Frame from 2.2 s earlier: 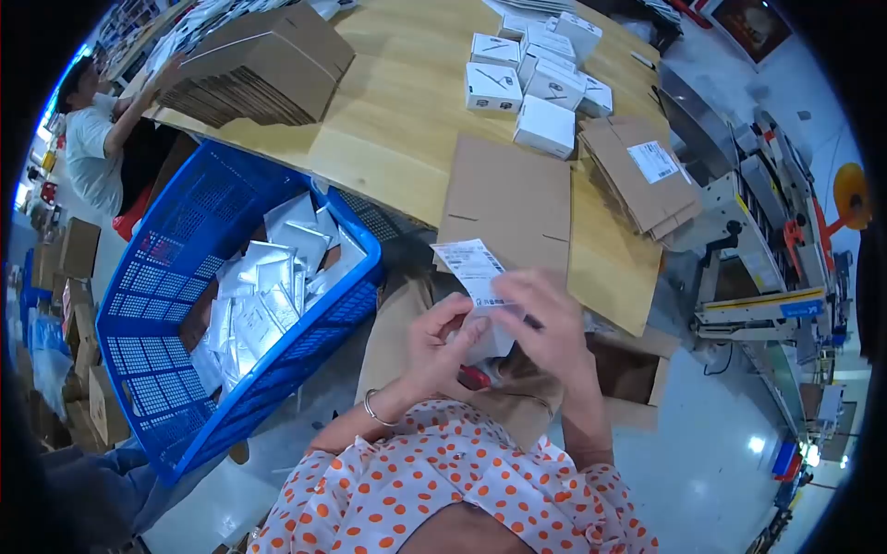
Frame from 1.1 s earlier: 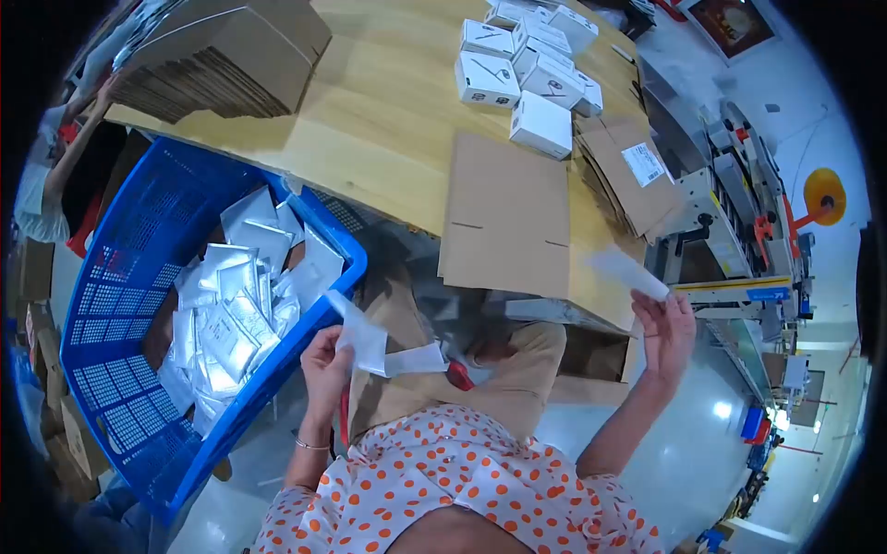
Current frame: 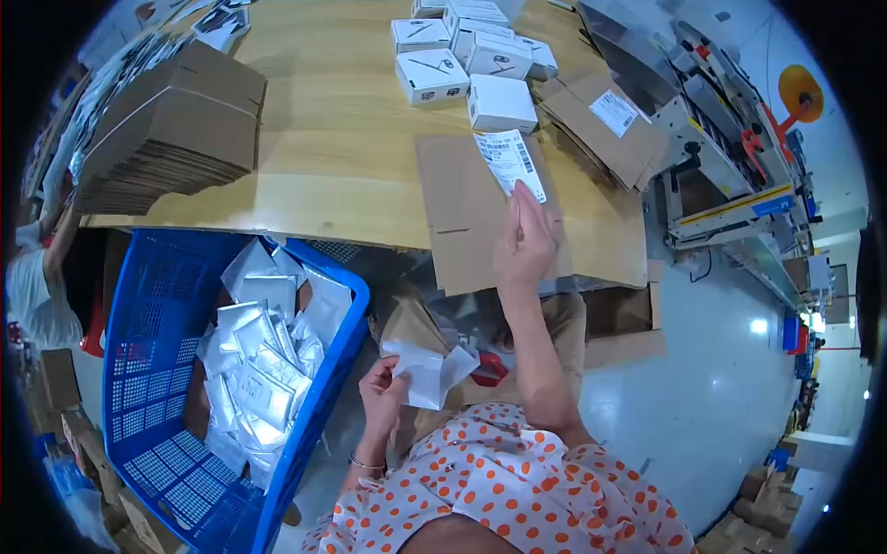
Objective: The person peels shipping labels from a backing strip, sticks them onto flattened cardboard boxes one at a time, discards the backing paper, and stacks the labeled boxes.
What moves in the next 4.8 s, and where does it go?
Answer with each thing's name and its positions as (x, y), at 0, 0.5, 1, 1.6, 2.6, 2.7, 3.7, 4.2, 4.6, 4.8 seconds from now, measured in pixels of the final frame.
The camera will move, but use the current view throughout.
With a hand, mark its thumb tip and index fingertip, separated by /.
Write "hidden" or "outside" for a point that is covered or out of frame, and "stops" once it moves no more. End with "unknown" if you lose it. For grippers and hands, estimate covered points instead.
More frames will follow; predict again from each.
white shipping label: (510, 166) (499, 171) (497, 178) (501, 184) hidden hidden hidden hidden hidden hidden
white backing paper strip: (427, 373) (428, 373) (428, 372) (442, 343) (350, 318) (330, 314) (514, 370) (357, 415) (546, 431) (507, 440)
flattened cardboard box: (488, 213) (488, 213) (488, 213) (497, 209) (318, 127) (276, 118) (228, 109) stops
left hand: (407, 378)/(404, 361) (404, 380)/(403, 362) (404, 379)/(403, 361) (414, 311)/(423, 304) (280, 237)/(280, 233) (232, 206)/(233, 207) (494, 390)/(472, 348) (422, 420)/(414, 418) (503, 443)/(497, 396) (487, 437)/(486, 399)
right hand: (512, 208)/(514, 195) (501, 212)/(502, 198) (479, 224)/(486, 222) (537, 227)/(563, 212) (664, 202)/(663, 197) (662, 214)/(659, 209) (525, 355)/(515, 328) (471, 410)/(466, 399) (565, 435)/(551, 425) (517, 448)/(502, 407)

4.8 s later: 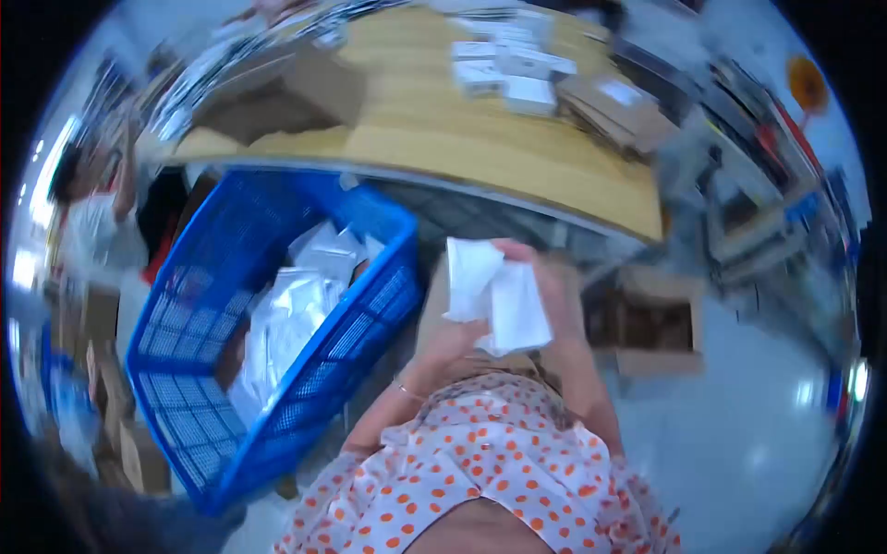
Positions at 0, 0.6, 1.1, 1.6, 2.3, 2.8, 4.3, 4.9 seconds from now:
white backing paper strip: (495, 295) (461, 261) (349, 263) (447, 206) (661, 298) (671, 279) hidden hidden
stack of labeled flattened boxes: (615, 115) (615, 115) (615, 115) (615, 115) (615, 115) (615, 115) (576, 75) (354, 68)
flattened cardboard box with label: (615, 107) (615, 107) (615, 107) (615, 107) (615, 107) (615, 107) (585, 78) (364, 63)
left hand: (485, 330)/(488, 290) (451, 297)/(447, 259) (381, 270)/(366, 251) (445, 232)/(430, 210) (607, 296)/(604, 264) (596, 139)/(590, 138) (544, 113)/(511, 101) (345, 100)/(301, 83)
right hand: (502, 295)/(490, 253) (473, 244)/(475, 235) (390, 261)/(377, 236) (459, 227)/(439, 200) (658, 294)/(667, 298) (702, 221)/(698, 221) (659, 116)/(641, 104) (450, 77)/(445, 86)

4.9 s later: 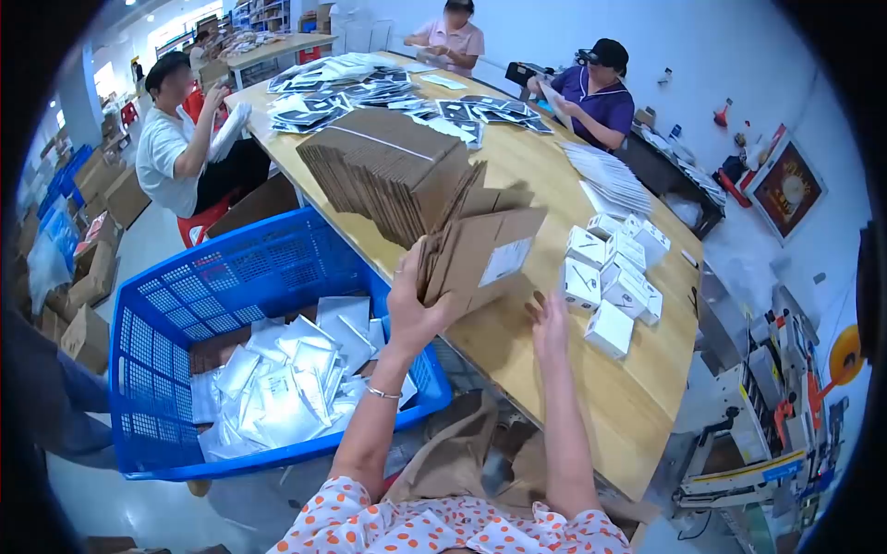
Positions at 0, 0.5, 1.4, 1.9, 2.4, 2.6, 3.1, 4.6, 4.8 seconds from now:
stack of labeled flattened boxes: (480, 258) (456, 262) (492, 265) (493, 272) (439, 231) (442, 246) (448, 242) (433, 236) (433, 236)
flattened cardboard box with label: (492, 259) (465, 272) (502, 276) (505, 289) (452, 241) (458, 255) (464, 260) (483, 275) (511, 274)
left hand: (453, 293)/(420, 243) (443, 281)/(388, 238) (480, 283)/(439, 228) (486, 295)/(429, 242) (431, 247)/(373, 203) (435, 259)/(381, 218) (449, 301)/(398, 270) (451, 316)/(440, 312) (475, 331)/(468, 325)
right hand: (555, 292)/(544, 288) (533, 262)/(536, 258) (543, 175)/(513, 184) (533, 199)/(511, 213) (532, 190)/(512, 200) (549, 222)/(529, 230) (512, 456)/(504, 457) (506, 447)/(505, 442) (524, 468)/(519, 461)

